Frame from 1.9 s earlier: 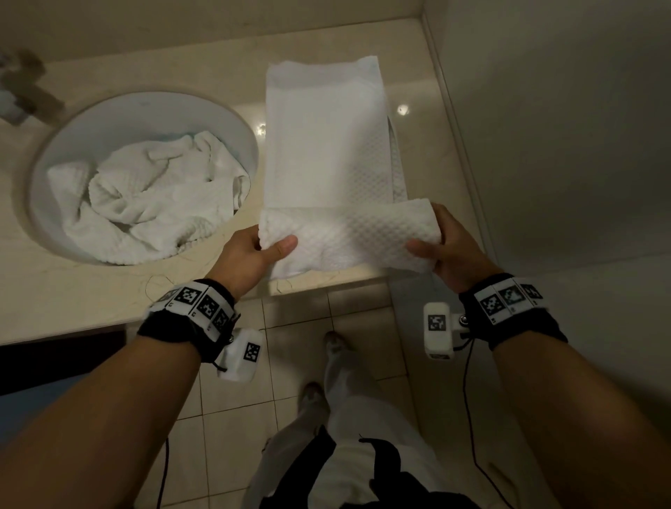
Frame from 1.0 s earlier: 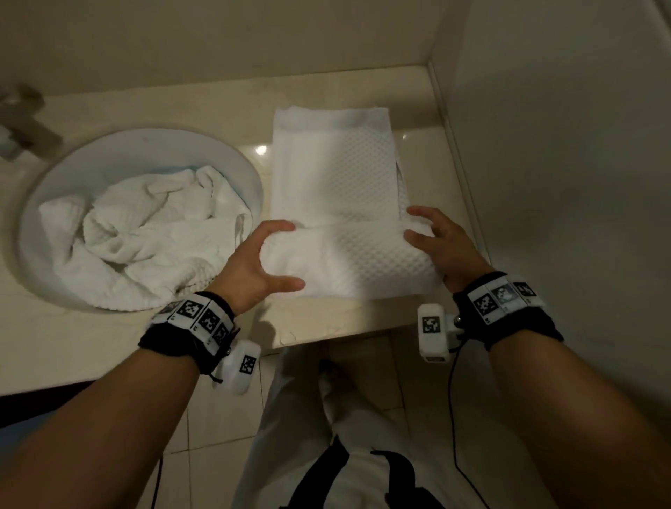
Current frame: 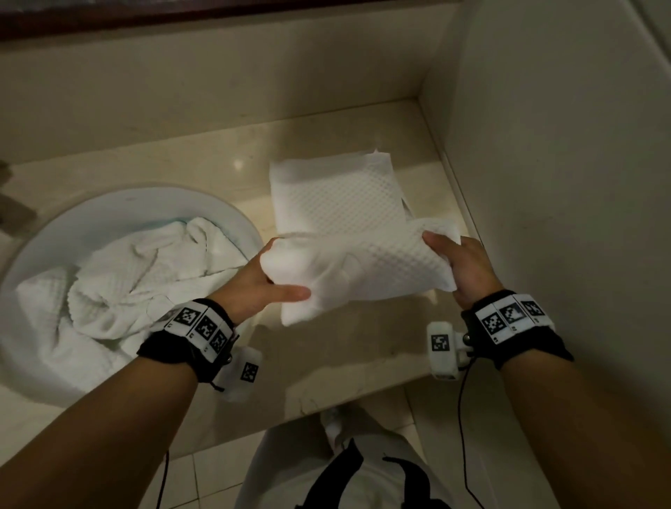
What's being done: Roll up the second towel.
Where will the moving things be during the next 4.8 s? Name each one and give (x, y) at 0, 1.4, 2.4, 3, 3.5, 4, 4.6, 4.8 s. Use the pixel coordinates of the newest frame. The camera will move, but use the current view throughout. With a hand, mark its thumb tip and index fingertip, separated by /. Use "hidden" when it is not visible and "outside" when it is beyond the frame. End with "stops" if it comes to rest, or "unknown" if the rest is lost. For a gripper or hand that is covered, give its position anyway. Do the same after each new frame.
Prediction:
white textured towel: (351, 247) (357, 217) (346, 205) (242, 214) outside outside outside outside
left hand: (315, 294)/(306, 246) (304, 207)/(299, 204) (295, 191)/(280, 176) (190, 305)/(166, 252) outside outside outside outside
right hand: (427, 235)/(419, 235) (407, 196)/(407, 188) (396, 172)/(399, 173) (242, 189)/(269, 157) outside outside outside outside

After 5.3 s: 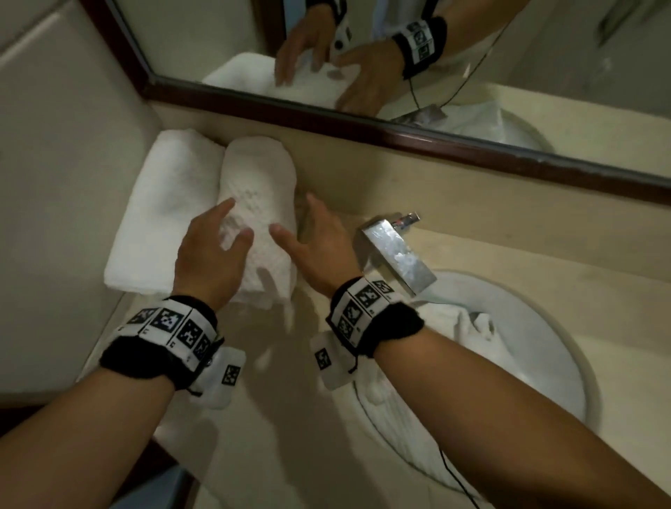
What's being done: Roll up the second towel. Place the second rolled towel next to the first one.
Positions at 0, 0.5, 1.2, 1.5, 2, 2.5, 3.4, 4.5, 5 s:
white towel with embossed footprints: (451, 346) (451, 346) (451, 346) (449, 391) (482, 392) (563, 414) outside hidden hidden
left hand: (245, 225)/(231, 196) (400, 358)/(403, 342) (449, 366)/(417, 343) (431, 341)/(390, 319) (482, 323)/(468, 318) (552, 356)/(559, 326) outside unknown
right hand: (272, 222)/(309, 194) (487, 367)/(492, 357) (484, 364)/(505, 355) (477, 367)/(509, 347) (489, 345)/(501, 292) (606, 335)/(596, 329) unknown

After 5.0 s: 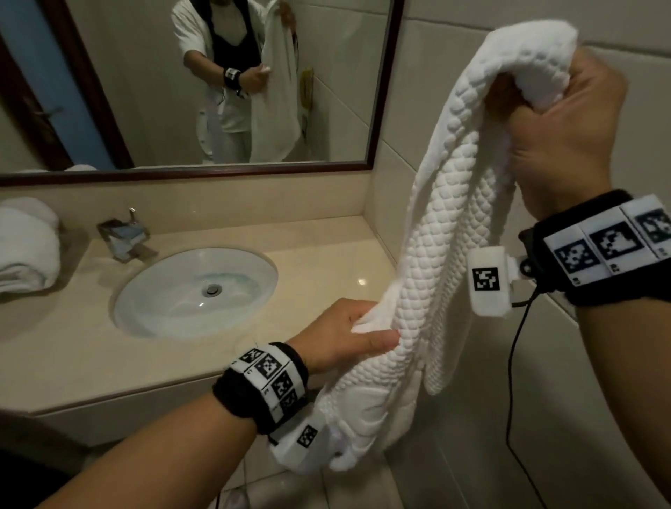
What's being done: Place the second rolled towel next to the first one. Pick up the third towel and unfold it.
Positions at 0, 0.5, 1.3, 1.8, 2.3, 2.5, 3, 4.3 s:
white towel with embossed footprints: (435, 257) (391, 329) (355, 310) (328, 287) (321, 273) (322, 275) (322, 283) (320, 298)
left hand: (401, 334)/(401, 328) (412, 219)/(396, 204) (335, 193)/(330, 204) (278, 199)/(274, 199) (247, 191)/(243, 199) (247, 195)/(236, 207) (247, 206)/(241, 213) (238, 224)/(233, 222)
right hand: (491, 81)/(496, 62) (384, 222)/(392, 224) (383, 279)/(393, 273) (394, 255)/(395, 246) (366, 197)/(383, 206) (363, 208)/(372, 207) (355, 196)/(371, 200) (347, 200)/(351, 205)

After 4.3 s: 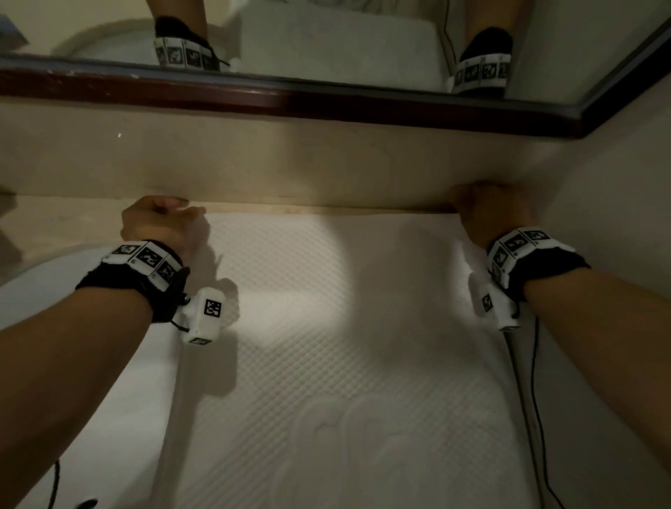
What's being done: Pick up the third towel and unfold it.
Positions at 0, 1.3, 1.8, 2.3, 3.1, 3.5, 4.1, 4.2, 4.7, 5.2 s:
white towel with embossed footprints: (346, 362) (342, 388) (342, 388) (342, 388) (342, 388) (322, 366) (327, 376) (334, 377) (380, 384) (423, 370)
left hand: (201, 213)/(190, 205) outside outside outside (169, 378)/(170, 375) (184, 369)/(190, 372) (176, 362)/(183, 374) (179, 359)/(183, 373) (293, 356)/(275, 370) (416, 357)/(409, 375)
right hand: (463, 194)/(466, 202) outside outside (121, 395)/(156, 407) (146, 241)/(156, 262) (194, 266)/(175, 246) (199, 254)/(183, 260) (206, 252)/(195, 256) (293, 234)/(287, 237) (398, 251)/(394, 224)

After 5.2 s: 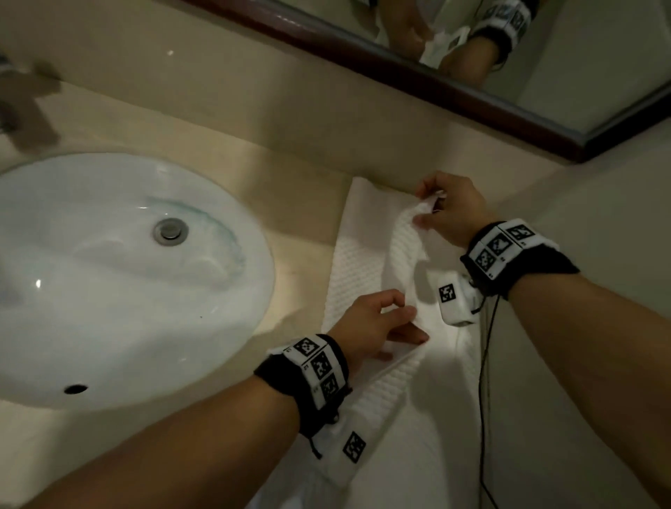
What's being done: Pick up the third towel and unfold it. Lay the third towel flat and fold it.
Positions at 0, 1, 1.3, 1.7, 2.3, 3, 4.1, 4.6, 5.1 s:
white towel with embossed footprints: (404, 336) (398, 334) (396, 347) (396, 347) (404, 334) (399, 343) (394, 316) (395, 322) (389, 335)
left hand: (417, 305)/(411, 315) (450, 308)/(464, 338) (428, 306)/(442, 335) (344, 335)/(368, 356) (301, 498)/(298, 477) outside outside outside/(311, 500) outside
right hand: (415, 221)/(417, 197) (464, 244)/(474, 236) (446, 245)/(456, 243) (392, 304)/(401, 299) (335, 459)/(333, 447) outside outside outside outside

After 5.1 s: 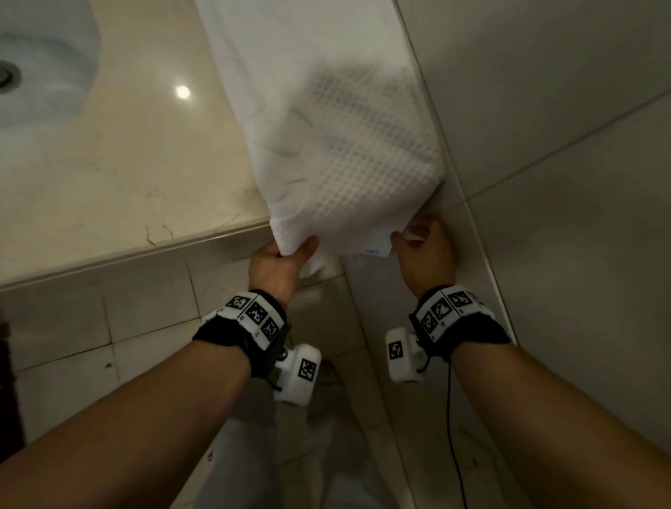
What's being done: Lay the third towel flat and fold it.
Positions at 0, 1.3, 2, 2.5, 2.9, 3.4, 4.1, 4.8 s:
white towel with embossed footprints: (330, 115) (344, 218) (327, 188) (320, 163) (318, 130) (322, 124) (320, 116) (316, 104)
left hand: (316, 238)/(308, 241) (305, 346)/(305, 326) (257, 395)/(270, 402) outside/(249, 419) outside/(224, 401) (167, 325)/(217, 344) (216, 436)/(207, 353) (170, 382)/(178, 318)
right hand: (392, 233)/(410, 225) (402, 315)/(399, 310) (443, 388)/(443, 384) (496, 434)/(525, 444) (497, 413)/(522, 393) (573, 345)/(552, 343) (502, 374)/(528, 319) (545, 362)/(499, 309)

